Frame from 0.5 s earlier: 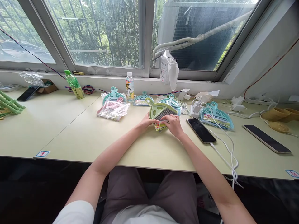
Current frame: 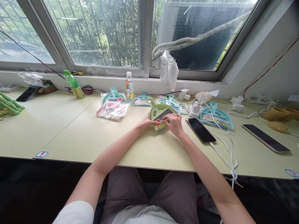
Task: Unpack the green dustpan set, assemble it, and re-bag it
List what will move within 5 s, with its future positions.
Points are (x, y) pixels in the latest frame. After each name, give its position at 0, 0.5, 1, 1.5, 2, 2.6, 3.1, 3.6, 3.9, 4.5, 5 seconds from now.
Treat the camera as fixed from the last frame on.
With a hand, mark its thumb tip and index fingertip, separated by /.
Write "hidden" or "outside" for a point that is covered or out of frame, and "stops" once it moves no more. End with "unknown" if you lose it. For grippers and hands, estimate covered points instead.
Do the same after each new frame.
yellow-green paper label: (160, 124) (165, 116) (164, 116) (165, 116) (164, 115) (164, 116) (164, 116) (164, 115) (165, 115) (164, 117) (164, 118)
left hand: (160, 124)/(158, 113) (158, 118)/(156, 109) (157, 117)/(156, 109) (158, 118)/(157, 110) (157, 118)/(156, 110) (157, 118)/(157, 110) (157, 118)/(156, 110) (153, 110)/(156, 109) (138, 107)/(137, 101) (131, 110)/(136, 102) (140, 114)/(139, 112)
right hand: (163, 119)/(163, 121) (169, 115)/(172, 108) (164, 116)/(165, 116) (165, 116)/(164, 116) (164, 117)/(163, 116) (163, 118)/(163, 117) (163, 117)/(163, 117) (164, 117)/(164, 116) (165, 117)/(166, 116) (165, 118)/(165, 117) (164, 119)/(165, 117)

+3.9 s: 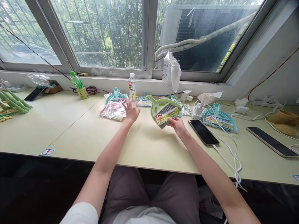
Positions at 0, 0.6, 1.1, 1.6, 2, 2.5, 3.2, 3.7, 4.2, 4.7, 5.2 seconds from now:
green dustpan and brush set: (165, 111) (164, 114) (163, 116) (163, 116) (162, 117) (162, 117) (162, 117) (163, 116) (162, 116) (164, 112) (165, 111)
clear plastic bag: (117, 110) (121, 109) (124, 110) (127, 111) (130, 113) (131, 111) (132, 105) (141, 98) (145, 99) (151, 93) (153, 92)
left hand: (141, 107)/(140, 101) (133, 110)/(139, 102) (142, 114)/(142, 113) (142, 114)/(142, 114) (137, 114)/(139, 114) (135, 115)/(139, 112) (137, 112)/(139, 113) (140, 111)/(146, 107) (142, 113)/(151, 107) (146, 109)/(140, 99) (149, 113)/(146, 102)

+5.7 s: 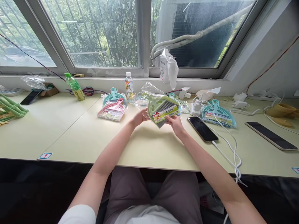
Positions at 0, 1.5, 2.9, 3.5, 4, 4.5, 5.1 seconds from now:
green dustpan and brush set: (162, 110) (165, 108) (165, 107) stops
clear plastic bag: (152, 95) (168, 101) (168, 100) (168, 101) (171, 99) (173, 99) (173, 100)
left hand: (148, 108)/(152, 110) (163, 116)/(162, 112) (164, 118)/(163, 113) (164, 119)/(162, 114) (167, 121)/(165, 116) (164, 115)/(164, 112) (164, 114)/(163, 112)
right hand: (165, 115)/(166, 115) (167, 115)/(169, 115) (168, 116)/(169, 114) (168, 116)/(169, 115) (168, 115)/(172, 113) stops

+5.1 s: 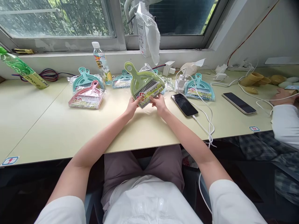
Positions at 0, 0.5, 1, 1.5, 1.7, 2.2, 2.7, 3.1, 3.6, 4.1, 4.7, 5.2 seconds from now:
green dustpan and brush set: (146, 86) (146, 86) (145, 88) (135, 85) (139, 88) (143, 89) (147, 87) (146, 85) (167, 75) (164, 79) (162, 79) (160, 79)
yellow-green paper label: (149, 93) (150, 92) (147, 95) (138, 91) (141, 93) (145, 95) (148, 92) (147, 91) (164, 79) (162, 83) (160, 84) (159, 84)
clear plastic bag: (153, 78) (151, 78) (149, 85) (144, 86) (142, 88) (144, 89) (149, 87) (149, 84) (167, 74) (164, 78) (162, 78) (160, 78)
left hand: (143, 96)/(143, 93) (144, 98)/(142, 94) (143, 99)/(141, 93) (129, 93)/(130, 92) (132, 96)/(133, 93) (137, 101)/(137, 99) (141, 100)/(136, 84) (136, 92)/(140, 93) (143, 102)/(138, 88) (140, 97)/(146, 93) (135, 90)/(142, 91) (143, 84)/(143, 85)
right hand: (147, 95)/(153, 95) (148, 96)/(153, 94) (150, 93)/(150, 98) (157, 93)/(153, 87) (155, 91)/(153, 92) (156, 89)/(154, 87) (157, 91)/(159, 90) (156, 92)/(158, 89) (170, 88)/(173, 87) (169, 90)/(172, 89) stops

